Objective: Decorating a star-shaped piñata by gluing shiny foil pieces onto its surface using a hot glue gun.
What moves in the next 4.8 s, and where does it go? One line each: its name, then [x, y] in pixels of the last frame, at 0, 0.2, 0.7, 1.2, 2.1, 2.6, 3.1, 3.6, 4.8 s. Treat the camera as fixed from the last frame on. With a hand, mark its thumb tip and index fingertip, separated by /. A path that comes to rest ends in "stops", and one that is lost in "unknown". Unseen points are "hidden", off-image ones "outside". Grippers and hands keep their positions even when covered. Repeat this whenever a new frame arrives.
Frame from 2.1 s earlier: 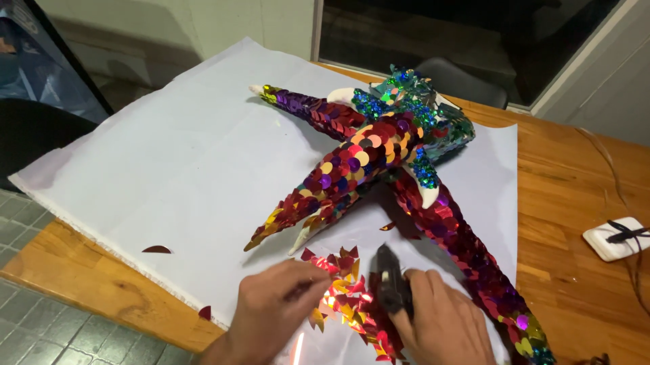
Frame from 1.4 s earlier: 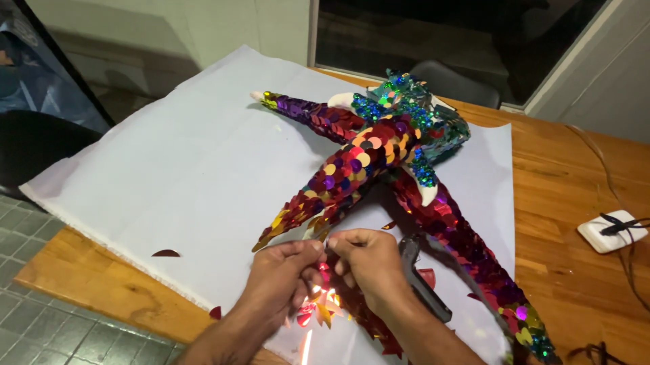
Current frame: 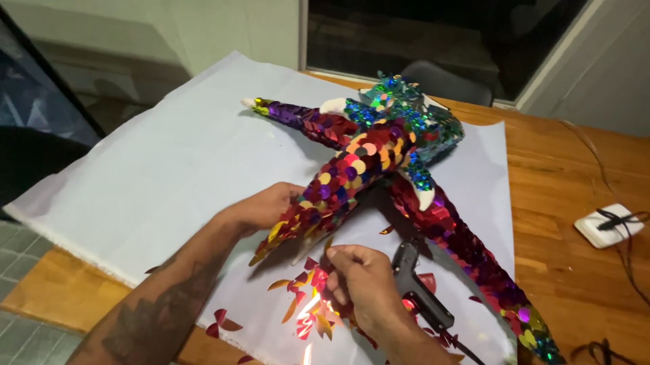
sequined star-shaped piñata: [376, 162] [380, 160] [384, 151] [379, 149] [380, 149] [383, 148] [382, 149] [382, 151] [379, 155]
small gold-red foil piece: [329, 243] [327, 246] [327, 241] [324, 237] [322, 233] [321, 231] [321, 228] hidden hidden
left hand: [315, 217]/[326, 216] [316, 216]/[306, 209] [321, 200]/[312, 204] [323, 202]/[308, 205] [326, 204]/[315, 210] [320, 211]/[312, 211] [318, 213]/[309, 209] [315, 210]/[313, 211] [319, 218]/[334, 211]
right hand: [331, 249]/[327, 257] [330, 250]/[327, 258] [332, 240]/[329, 245] [328, 236]/[327, 241] [328, 230]/[324, 235] [328, 230]/[324, 234] [328, 252]/[328, 257] [335, 248]/[342, 262] [303, 270]/[333, 283]

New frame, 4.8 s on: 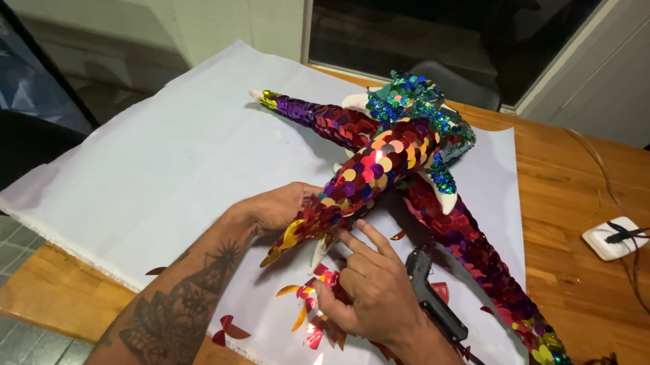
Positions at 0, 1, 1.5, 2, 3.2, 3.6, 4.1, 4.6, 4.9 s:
black hot glue gun: [425, 291] [425, 291] [425, 291] [425, 291] [432, 323] [447, 332] [444, 344] [434, 343] [432, 338]
left hand: [331, 224]/[346, 217] [328, 221]/[346, 212] [289, 179]/[300, 175] [303, 316]/[291, 327] [333, 333]/[332, 339] [333, 329]/[334, 330] outside/[360, 329] outside/[361, 330] [366, 341]/[361, 327]
right hand: [319, 282]/[350, 296] [320, 276]/[352, 292] [405, 277]/[412, 269] [418, 338]/outside outside/[438, 299] outside/[440, 309] [437, 352]/[421, 352] [421, 354]/[414, 356] [416, 347]/[428, 361]

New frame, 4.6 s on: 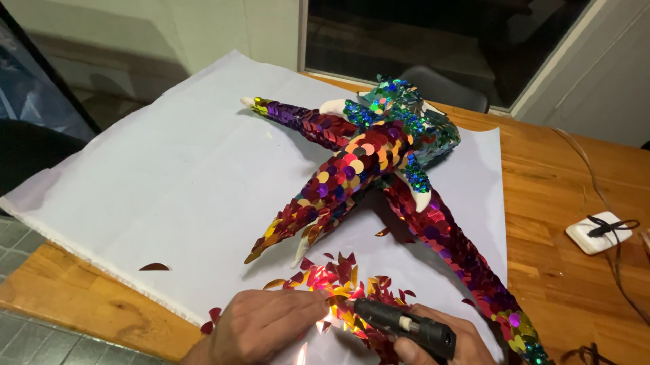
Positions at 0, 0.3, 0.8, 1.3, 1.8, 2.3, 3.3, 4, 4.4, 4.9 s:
black hot glue gun: [404, 323] [403, 319] [407, 327] [402, 323] [399, 319] [388, 300] [399, 294] stops
sequined star-shaped piñata: [376, 165] [376, 165] [376, 165] [376, 165] [376, 165] [376, 165] [370, 160] [386, 129] [387, 133] [386, 136]
small gold-red foil piece: [334, 299] [337, 296] [332, 305] [334, 300] [333, 296] [334, 293] [308, 257] [324, 212] [325, 203] [322, 194]
left hand: [312, 359]/[327, 306] [336, 319]/[330, 305] [315, 350]/[326, 318] [316, 332]/[329, 312] [318, 319]/[329, 310] [323, 322]/[327, 298] [302, 259]/[305, 259] [323, 212]/[321, 210] [322, 204]/[317, 208] [320, 199]/[313, 207]
right hand: [394, 335]/[390, 339] [390, 329]/[404, 343] [399, 337]/[406, 347] [390, 335]/[404, 346] [389, 333]/[403, 345] [409, 334]/[408, 291] [336, 213]/[332, 207] [338, 194]/[342, 176] [331, 193]/[345, 188] [336, 190]/[342, 193]

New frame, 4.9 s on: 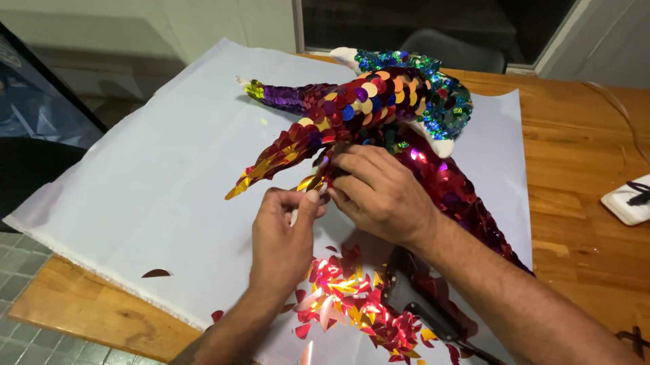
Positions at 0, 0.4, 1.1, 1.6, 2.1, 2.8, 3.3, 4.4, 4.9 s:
small gold-red foil piece: [317, 187] [319, 189] [319, 189] [321, 189] [324, 188] [315, 198] stops
left hand: [314, 193]/[310, 201] [319, 195]/[315, 207] [320, 200]/[317, 209] [322, 197]/[319, 206] [328, 194]/[316, 203] [312, 201]/[301, 203] [322, 204]/[303, 199] stops
right hand: [330, 182]/[337, 185] [332, 182]/[337, 184] [328, 186]/[338, 185] [330, 184]/[339, 185] [333, 186]/[339, 185] [339, 196]/[329, 192] [343, 200]/[327, 192] stops

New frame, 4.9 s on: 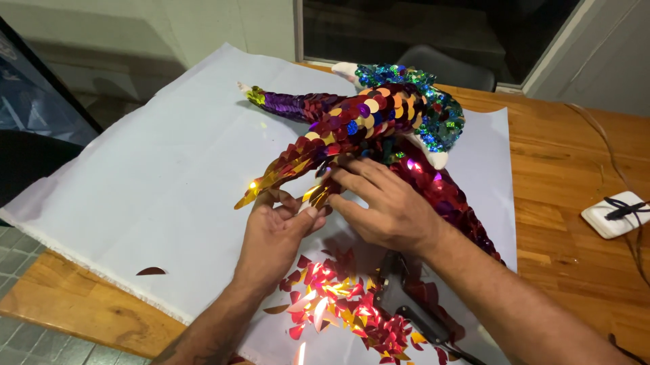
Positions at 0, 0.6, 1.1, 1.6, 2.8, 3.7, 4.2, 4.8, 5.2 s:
black hot glue gun: [396, 295] [396, 295] [396, 295] [396, 295] [393, 283] [424, 291] [449, 314] [460, 324] [452, 328]
sequined star-shaped piñata: [381, 131] [382, 130] [381, 131] [385, 129] [371, 151] stops
left hand: [318, 203]/[304, 199] [320, 207]/[311, 201] [331, 199]/[328, 211] [326, 204]/[311, 212] [284, 276]/[280, 243] [314, 302]/[321, 297] [328, 292]/[335, 295] [324, 297]/[334, 286] [325, 306]/[324, 309]
right hand: [341, 206]/[330, 198] [342, 202]/[336, 197] [333, 199]/[342, 195] [337, 199]/[345, 195] [414, 307]/[408, 282] [443, 323]/[432, 272] [454, 310]/[452, 290] [461, 315]/[458, 301] [440, 322]/[444, 305]

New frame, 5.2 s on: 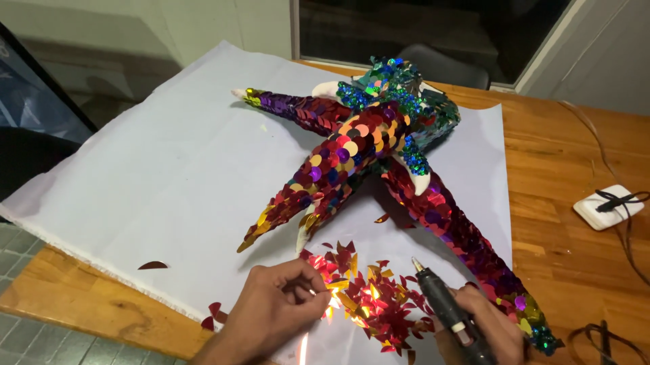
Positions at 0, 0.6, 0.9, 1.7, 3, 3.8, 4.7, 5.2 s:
black hot glue gun: [449, 316] [431, 322] [413, 321] [404, 319] [418, 319] [403, 322] stops
small gold-red foil piece: [336, 286] [335, 282] [337, 284] [337, 287] [341, 298] [331, 312] stops
left hand: [325, 297]/[324, 300] [325, 286]/[334, 274] [328, 287]/[332, 281] [326, 293]/[329, 292] [329, 305]/[339, 289] [310, 323]/[326, 313] stops
right hand: [438, 310]/[442, 294] [417, 324]/[412, 308] [401, 325]/[399, 314] [392, 333]/[389, 318] [400, 334]/[396, 328] [397, 336]/[406, 340] [390, 338]/[388, 331] [391, 336]/[395, 335]

